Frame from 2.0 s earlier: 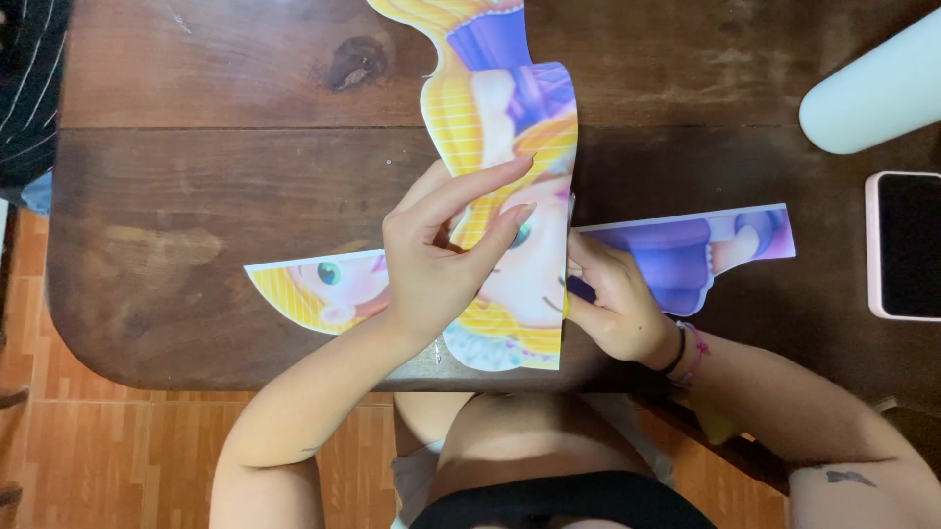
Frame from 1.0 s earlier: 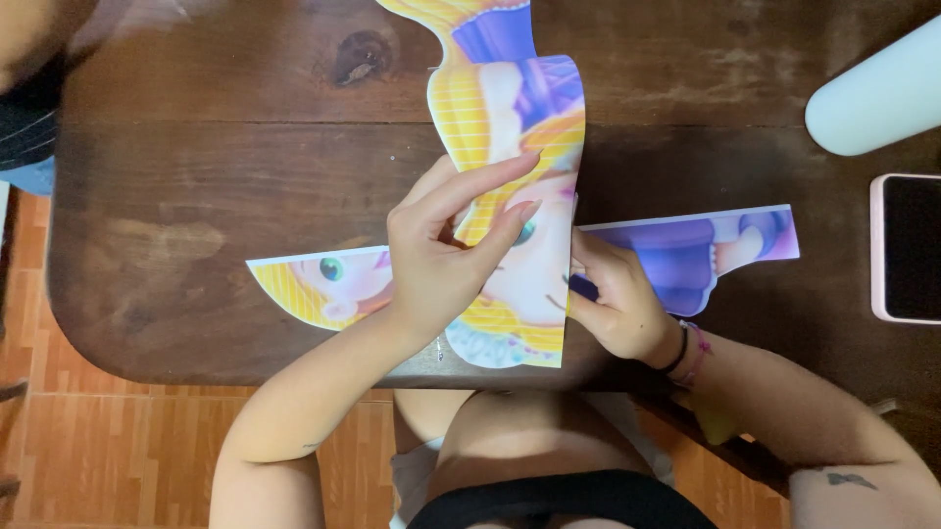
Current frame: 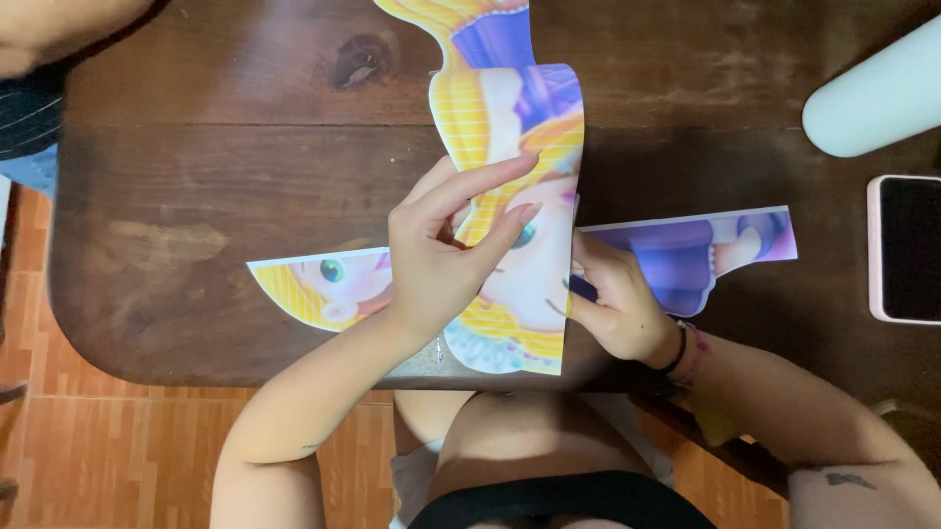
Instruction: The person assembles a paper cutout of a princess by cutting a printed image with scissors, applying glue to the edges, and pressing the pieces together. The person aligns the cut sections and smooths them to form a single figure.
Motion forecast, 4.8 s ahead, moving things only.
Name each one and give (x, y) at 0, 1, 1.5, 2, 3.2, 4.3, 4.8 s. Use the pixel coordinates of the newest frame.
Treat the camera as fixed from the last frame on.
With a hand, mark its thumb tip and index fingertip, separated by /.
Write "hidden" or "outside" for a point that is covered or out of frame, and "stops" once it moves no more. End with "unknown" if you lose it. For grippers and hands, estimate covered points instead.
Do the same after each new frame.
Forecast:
princess cutout half with long hair and tiara: (512, 135) (515, 125) (512, 141) (512, 135) (487, 104) (393, 187) (507, 169)
yellow-handled scissors: (570, 279) (571, 287) (570, 288) (570, 281) (621, 172) hidden (670, 91)
left hand: (529, 203)/(525, 163) (529, 202)/(523, 161) (528, 202)/(523, 160) (527, 202)/(522, 161) (508, 166)/(500, 109) (285, 304)/(320, 148) (367, 163)/(391, 120)
right hand: (543, 291)/(535, 239) (541, 294)/(530, 239) (542, 292)/(529, 247) (542, 292)/(530, 242) (607, 201)/(594, 172) (643, 50)/(597, 44) (716, 209)/(677, 196)

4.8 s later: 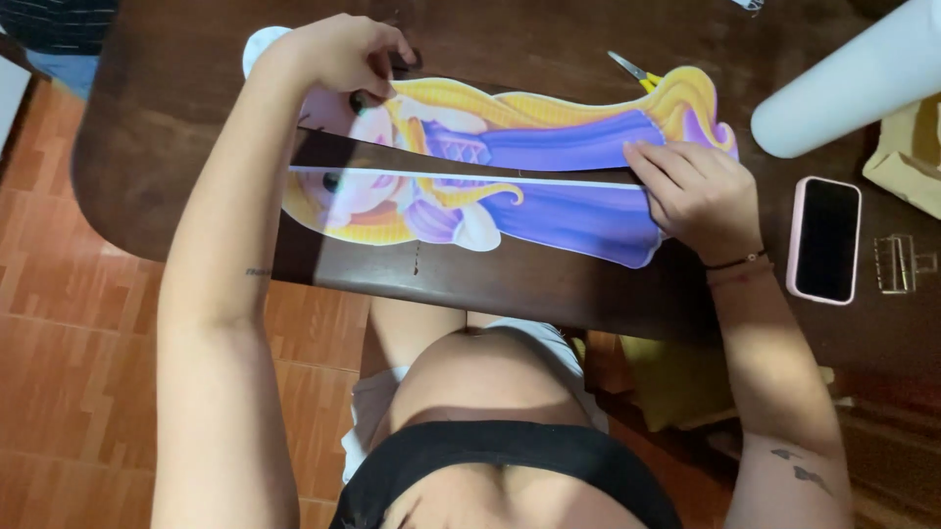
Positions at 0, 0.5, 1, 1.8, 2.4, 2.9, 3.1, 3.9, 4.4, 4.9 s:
left hand: (379, 95)/(406, 64) (392, 106)/(396, 74) (531, 287)/(507, 220) (386, 277)/(361, 237) (388, 293)/(369, 248) (390, 296)/(376, 249) stops
right hand: (658, 161)/(630, 150) (679, 148)/(677, 131) (598, 265)/(594, 216) (600, 274)/(596, 237) stops

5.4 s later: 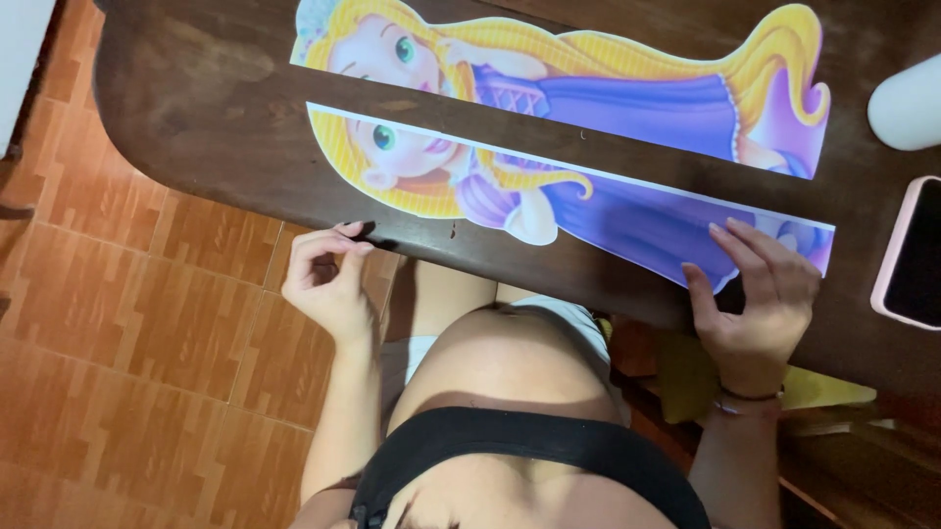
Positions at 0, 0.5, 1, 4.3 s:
princess cutout half with white edge strip: (562, 195) (562, 195) (562, 195) (537, 201)
white glue bottle with orange nozzle: (907, 106) (907, 106) (907, 106) (934, 100)
left hand: (364, 231)/(352, 246) (371, 243)/(330, 193) (323, 243)/(272, 236) (313, 188)/(294, 161)
right hand: (691, 259)/(718, 232) (694, 254)/(725, 219) (704, 250)/(736, 219) outside

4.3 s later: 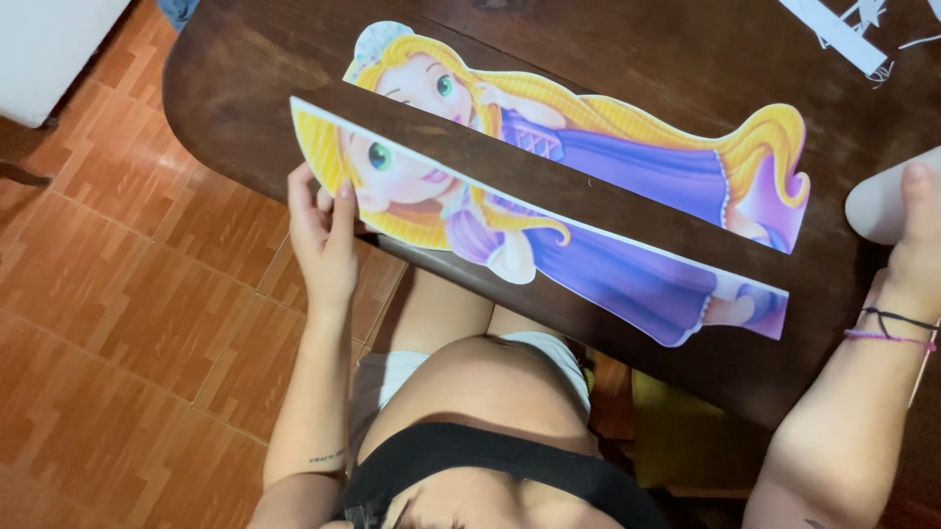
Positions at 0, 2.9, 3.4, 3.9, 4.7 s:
princess cutout half with white edge strip: (538, 238) (593, 250) stops
white glue bottle with orange nozzle: (890, 203) (593, 85) (591, 82) (596, 86) (606, 94)
left hand: (344, 187)/(331, 162) (442, 139)/(442, 97) stops
right hand: (920, 172)/(937, 169) (549, 96)/(603, 69) (534, 104)/(601, 66) unknown

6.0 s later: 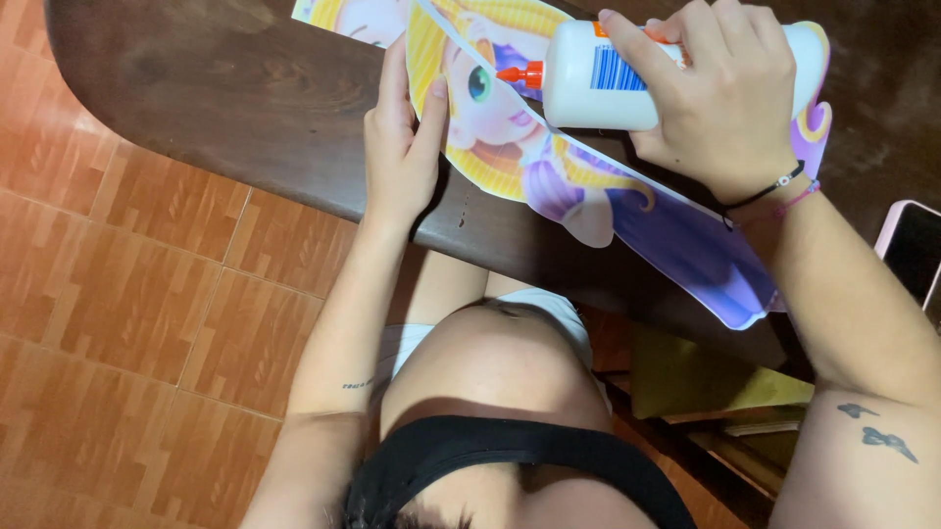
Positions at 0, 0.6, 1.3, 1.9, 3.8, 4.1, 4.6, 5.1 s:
princess cutout half with white edge strip: (610, 200) (611, 202) (614, 201) (615, 200) (612, 222) stops
white glue bottle with orange nozzle: (665, 76) (682, 102) (712, 118) (695, 108) outside stops
left hand: (439, 82)/(429, 33) (436, 81)/(427, 30) (429, 78)/(413, 27) (429, 79)/(414, 26) (423, 118)/(436, 113) stops
right hand: (650, 86)/(612, 19) (664, 104)/(628, 51) (696, 126)/(657, 69) (677, 117)/(642, 56) (565, 55)/outside (435, 139)/(385, 34) (442, 149)/(390, 35) (457, 155)/(408, 55)

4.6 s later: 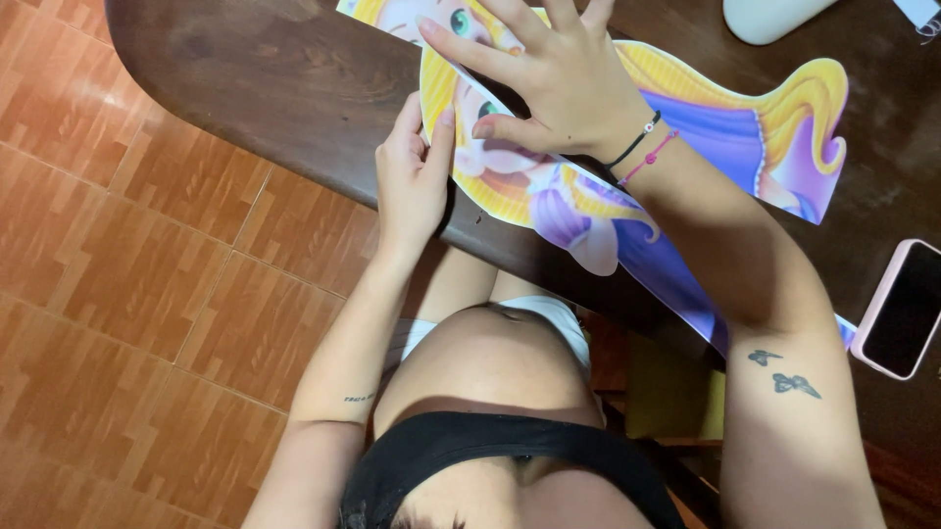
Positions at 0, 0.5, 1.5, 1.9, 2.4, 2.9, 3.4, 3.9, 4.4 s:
left hand: (447, 111)/(460, 102) (448, 110)/(461, 104) (447, 108)/(460, 96) (445, 110)/(458, 97) (442, 107)/(456, 93) (434, 104)/(446, 93) (461, 138)/(456, 100) (542, 175)/(540, 180) (548, 182)/(553, 194)
right hand: (464, 140)/(426, 27) (478, 147)/(441, 49) (515, 178)/(491, 98) (532, 202)/(504, 117) (549, 213)/(524, 135) (626, 130)/(606, 112) (587, 179)/(611, 94) (618, 212)/(612, 127) (603, 251)/(591, 141)

